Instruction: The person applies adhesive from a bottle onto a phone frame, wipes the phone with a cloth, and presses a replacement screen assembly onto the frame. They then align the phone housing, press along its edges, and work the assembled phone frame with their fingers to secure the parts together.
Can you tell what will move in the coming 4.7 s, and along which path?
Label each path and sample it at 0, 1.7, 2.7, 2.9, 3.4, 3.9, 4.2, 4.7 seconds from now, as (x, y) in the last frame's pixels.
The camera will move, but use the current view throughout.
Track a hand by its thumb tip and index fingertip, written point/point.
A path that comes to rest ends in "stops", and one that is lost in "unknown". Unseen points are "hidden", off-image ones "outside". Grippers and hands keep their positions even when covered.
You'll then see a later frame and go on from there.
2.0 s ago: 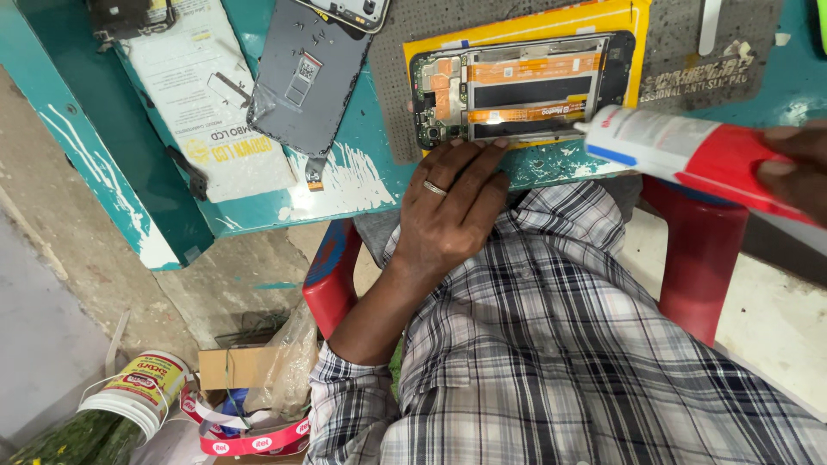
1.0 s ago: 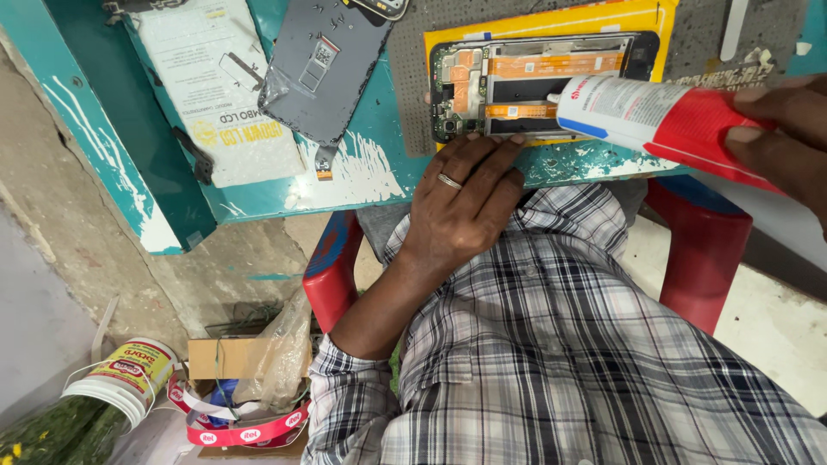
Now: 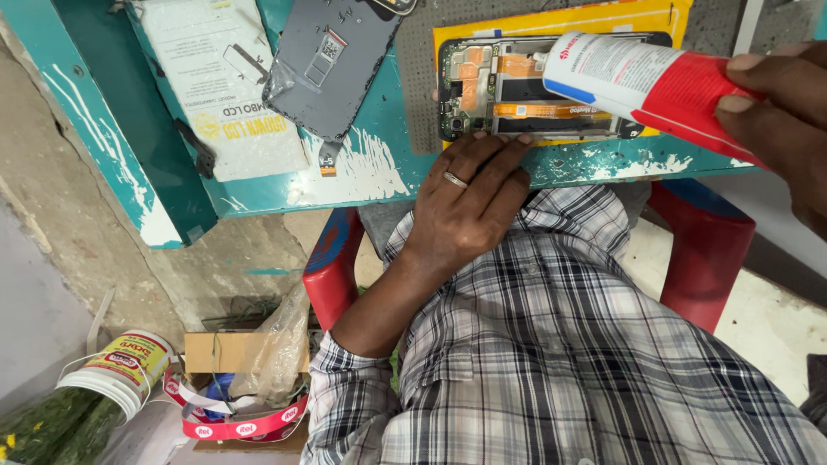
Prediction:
red and white glue tube: (653, 90) (309, 244) (421, 247) (525, 248) (596, 261) (581, 262) (577, 244) (535, 214)
small white glue cap: hidden hidden (411, 144) (672, 163) (751, 229) (721, 230) (695, 195) (613, 108)
left hand: (519, 178)/(515, 178) (332, 238)/(285, 207) (460, 264)/(418, 203) (553, 277)/(528, 193) (620, 290)/(611, 199) (610, 291)/(594, 200) (595, 272)/(585, 185) (564, 232)/(543, 150)
right hand: (740, 132)/(734, 111) (223, 74)/(223, 44) (425, 157)/(407, 132) (661, 160)/(666, 128) (723, 224)/(762, 205) (700, 224)/(732, 197) (681, 188)/(712, 159) (617, 114)/(629, 80)

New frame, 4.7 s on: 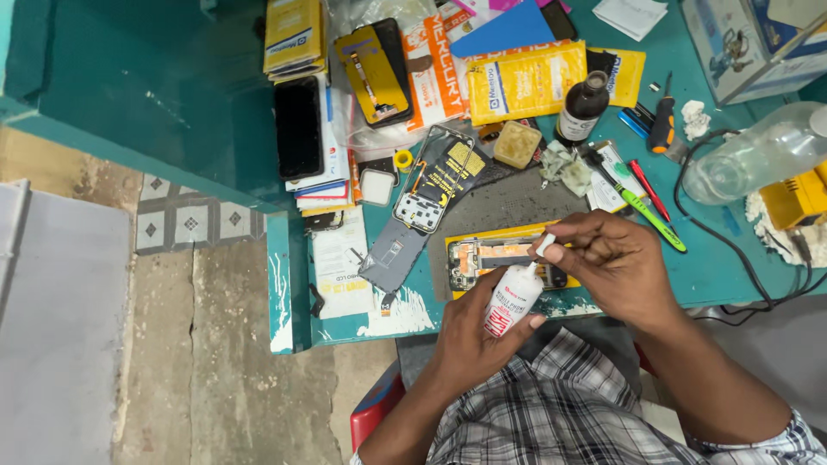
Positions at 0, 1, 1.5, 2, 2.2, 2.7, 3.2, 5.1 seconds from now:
red and white glue tube: (512, 301) (509, 291) (398, 266) (305, 253) (311, 260) (315, 266) stops
small white glue cap: (545, 244) (531, 259) (402, 228) (308, 216) (315, 213) stops
white Vivo phone battery: (610, 185) (610, 185) (610, 185) (610, 185) (610, 185) (628, 188) (679, 198) (679, 231)
left hand: (539, 319)/(512, 268) (504, 310)/(479, 261) (407, 283)/(366, 247) (335, 259)/(302, 231) (355, 244)/(324, 225) (475, 278)/(457, 257) (539, 299)/(527, 261) (594, 201)/(572, 208)
right hand: (555, 251)/(554, 234) (515, 261)/(525, 257) (500, 259)/(505, 244) unknown

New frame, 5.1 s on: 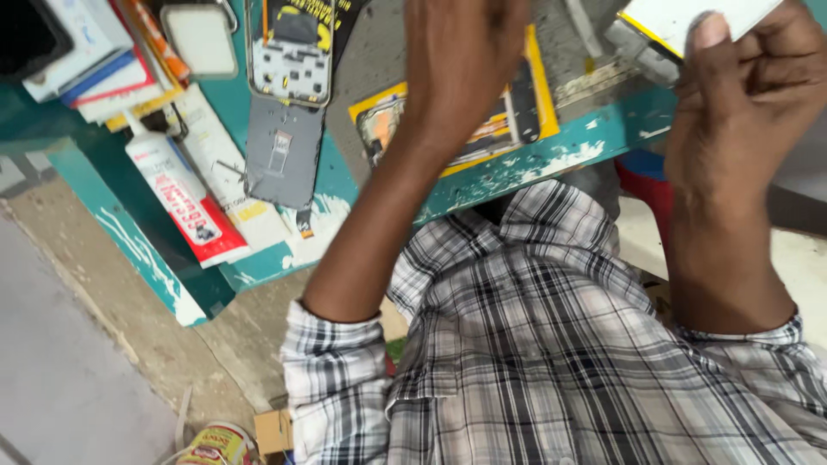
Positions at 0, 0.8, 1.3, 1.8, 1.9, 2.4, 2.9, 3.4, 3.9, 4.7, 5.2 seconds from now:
white Vivo phone battery: (691, 18) (759, 1) (763, 33) (584, 108) (559, 114) (472, 120) (454, 108) (453, 107) stops
left hand: outside/(521, 9) outside outside (436, 99)/(429, 80) (430, 86)/(429, 74) (427, 78)/(428, 49) (422, 67)/(405, 65) (493, 170)/(491, 135) (500, 174)/(501, 140) (499, 180)/(504, 147) (491, 194)/(444, 158)
right hand: (706, 21)/(716, 23) (713, 58)/(726, 44) (745, 86)/(743, 81) (643, 122)/(643, 112) (616, 127)/(616, 120) (504, 140)/(499, 129) (511, 137)/(485, 125) (516, 142)/(486, 114) (522, 143)/(491, 117) (550, 149)/(491, 119) (536, 142)/(486, 117)

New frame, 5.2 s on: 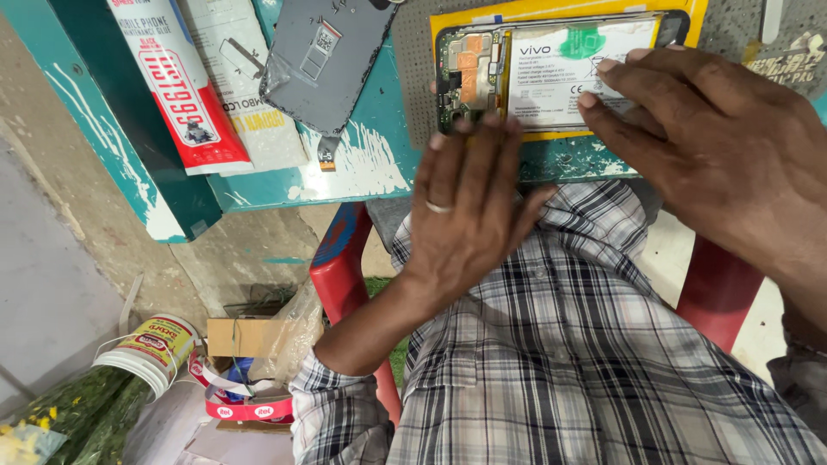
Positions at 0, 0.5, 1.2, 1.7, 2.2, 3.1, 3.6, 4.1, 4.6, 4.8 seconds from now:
white Vivo phone battery: (579, 74) (573, 70) (558, 66) (556, 86) stops
left hand: (551, 188)/(512, 131) (535, 185)/(485, 104) (529, 169)/(480, 101) (536, 186)/(482, 109) (548, 198)/(509, 114) (537, 199)/(503, 126) (539, 197)/(489, 86) (539, 200)/(493, 86) (509, 237)/(407, 141) (499, 236)/(394, 141)
right hand: (639, 145)/(593, 98) (648, 150)/(597, 89) (604, 132)/(586, 100) (580, 128)/(554, 98) (501, 93)/(498, 81) (522, 112)/(480, 75) (625, 146)/(586, 116) (566, 145)/(543, 114) (514, 140)/(517, 126) (511, 137)/(526, 124)

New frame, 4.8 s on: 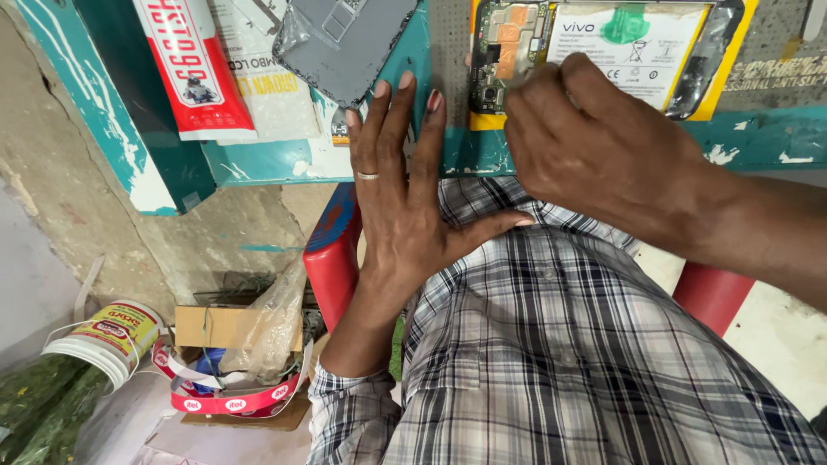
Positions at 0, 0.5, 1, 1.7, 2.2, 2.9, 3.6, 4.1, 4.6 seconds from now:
left hand: (529, 214)/(432, 101) (555, 220)/(491, 102) (550, 209)/(494, 99) (610, 214)/(564, 128) (593, 210)/(583, 127) (609, 181)/(628, 122) (591, 143)/(647, 12) (561, 91)/(648, 13) (557, 108)/(624, 31)
right hand: (554, 107)/(573, 93) (585, 110)/(563, 53) (564, 94)/(549, 53) (673, 118)/(653, 99) (673, 116)/(661, 101) (676, 129)/(654, 100) (631, 155)/(680, 13) (623, 136)/(675, 26) unknown

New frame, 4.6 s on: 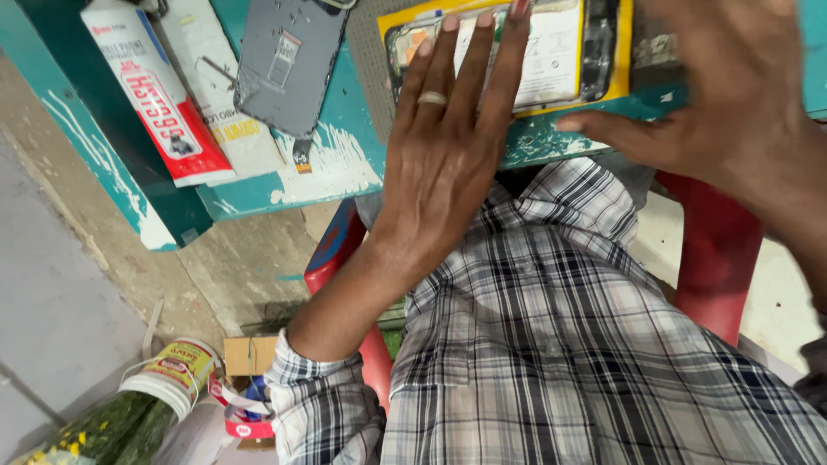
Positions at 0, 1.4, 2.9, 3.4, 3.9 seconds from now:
left hand: (482, 98)/(504, 20) (474, 121)/(400, 57) (631, 142)/(566, 6) (635, 147)/(579, 4) (637, 135)/outside

